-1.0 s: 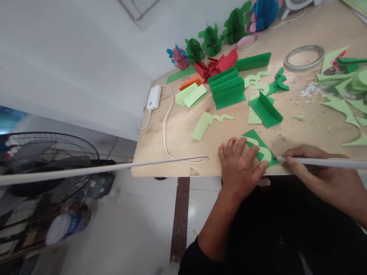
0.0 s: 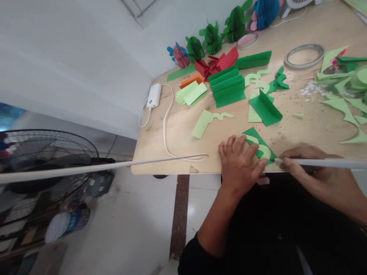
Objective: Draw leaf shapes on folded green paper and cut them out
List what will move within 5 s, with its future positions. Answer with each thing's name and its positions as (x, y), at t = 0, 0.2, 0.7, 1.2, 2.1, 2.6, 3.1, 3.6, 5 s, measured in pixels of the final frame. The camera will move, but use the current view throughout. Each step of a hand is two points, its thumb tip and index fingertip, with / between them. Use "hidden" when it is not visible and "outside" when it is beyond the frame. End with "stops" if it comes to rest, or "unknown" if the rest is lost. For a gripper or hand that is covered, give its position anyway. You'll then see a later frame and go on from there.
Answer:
white pen: (323, 163) (323, 163) (322, 163) (318, 168) (322, 168) (303, 179) (298, 181) (299, 181) (293, 149)
right hand: (284, 160)/(284, 160) (284, 160)/(284, 160) (283, 160)/(284, 161) (282, 163)/(280, 164) (283, 163)/(282, 165) (278, 164)/(267, 153) (277, 164)/(268, 155) (279, 163)/(268, 155) (275, 149)/(266, 143)

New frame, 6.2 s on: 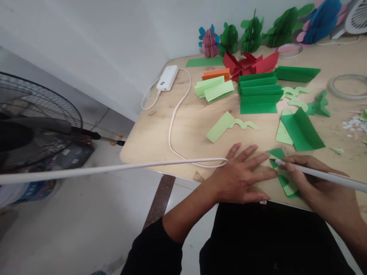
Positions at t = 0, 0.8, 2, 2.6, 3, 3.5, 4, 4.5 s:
white pen: (322, 176) (325, 182) (330, 187) (329, 187) (325, 188) (335, 187) (338, 225) (337, 225)
left hand: (269, 201)/(276, 174) (269, 202)/(276, 174) (270, 202)/(276, 174) (269, 202)/(276, 175) (269, 202)/(276, 175) (269, 201)/(276, 174) (269, 201)/(275, 174) (281, 220)/(286, 192)
right hand: (286, 166)/(283, 162) (293, 172)/(289, 169) (297, 177)/(294, 174) (297, 176)/(295, 174) (292, 177)/(289, 174) (300, 176)/(294, 172) (306, 195)/(296, 185) (304, 195)/(296, 182)

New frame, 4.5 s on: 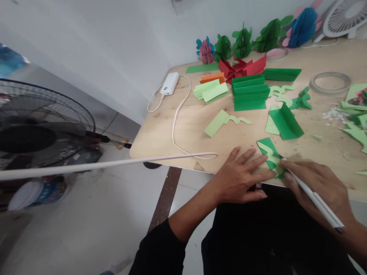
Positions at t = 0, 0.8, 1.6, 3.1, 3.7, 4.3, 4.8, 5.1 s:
white pen: (311, 194) (315, 175) (309, 176) (314, 180) (316, 183) (317, 188) (315, 187) (313, 184)
left hand: (269, 198)/(274, 175) (265, 196)/(273, 175) (265, 195)/(273, 174) (265, 195)/(273, 175) (264, 193)/(273, 174) stops
right hand: (288, 175)/(278, 162) (291, 169)/(286, 164) (284, 167)/(280, 164) (287, 171)/(283, 166) (289, 173)/(285, 169) (288, 174)/(287, 171) stops

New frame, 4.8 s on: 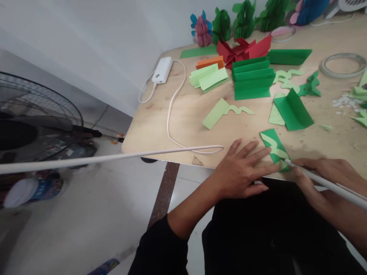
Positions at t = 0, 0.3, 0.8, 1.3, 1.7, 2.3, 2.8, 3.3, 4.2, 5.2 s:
white pen: (327, 183) (325, 180) (328, 175) (327, 192) (330, 175) (324, 169) (324, 169) (324, 169) (323, 171) (333, 163)
right hand: (295, 168)/(292, 168) (297, 166)/(294, 167) (305, 169)/(294, 158) (295, 172)/(288, 160) (303, 167)/(293, 160) (305, 160)/(300, 162) (302, 160)/(300, 163) (302, 160)/(300, 164) (303, 162)/(299, 166) (316, 154)/(308, 156)

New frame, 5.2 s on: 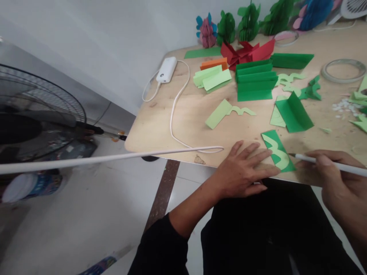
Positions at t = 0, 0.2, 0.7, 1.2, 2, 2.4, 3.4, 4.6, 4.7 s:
white pen: (331, 164) (341, 161) (334, 176) (325, 176) (338, 182) (343, 187) (358, 184) hidden hidden
light green wavy paper template: (278, 152) (278, 152) (278, 152) (279, 156) (267, 170) (286, 166) (302, 158) hidden hidden
folded green paper: (278, 150) (278, 150) (278, 150) (278, 150) (278, 150) (278, 150) (269, 143) (254, 108) (254, 108)
folded green paper: (294, 113) (294, 113) (294, 113) (294, 113) (294, 113) (294, 113) (294, 113) (284, 152) (277, 158)
left hand: (265, 187)/(277, 172) (268, 187)/(277, 170) (273, 157)/(269, 150) (271, 155)/(271, 154) (257, 167)/(255, 168) (274, 163)/(271, 165) (275, 162)/(273, 156) (279, 144)/(283, 146) (274, 153)/(279, 153)
right hand: (315, 155)/(307, 156) (316, 154)/(308, 145) (305, 158)/(298, 151) (300, 162)/(296, 152) (312, 162)/(301, 152) (308, 168)/(301, 156) (314, 165)/(313, 154) unknown

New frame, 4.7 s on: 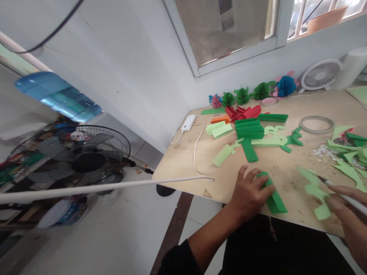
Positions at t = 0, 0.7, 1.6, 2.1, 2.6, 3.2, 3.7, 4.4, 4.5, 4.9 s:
white pen: hidden (316, 216) (339, 196) (337, 203) (323, 213) (298, 205) (296, 206) (292, 206) (290, 207) (287, 207)
light green wavy paper template: hidden (276, 190) (315, 190) (304, 191) (278, 185) (272, 185) (271, 185) (270, 184) stops
folded green paper: (272, 194) (271, 194) (266, 178) (269, 188) (273, 188) (272, 187) stops
left hand: (267, 189)/(273, 190) (262, 199)/(269, 194) (252, 180)/(252, 181) (259, 194)/(264, 191) (270, 197)/(269, 193) (269, 197)/(270, 193) (269, 197)/(270, 192) (269, 196)/(269, 191) stops

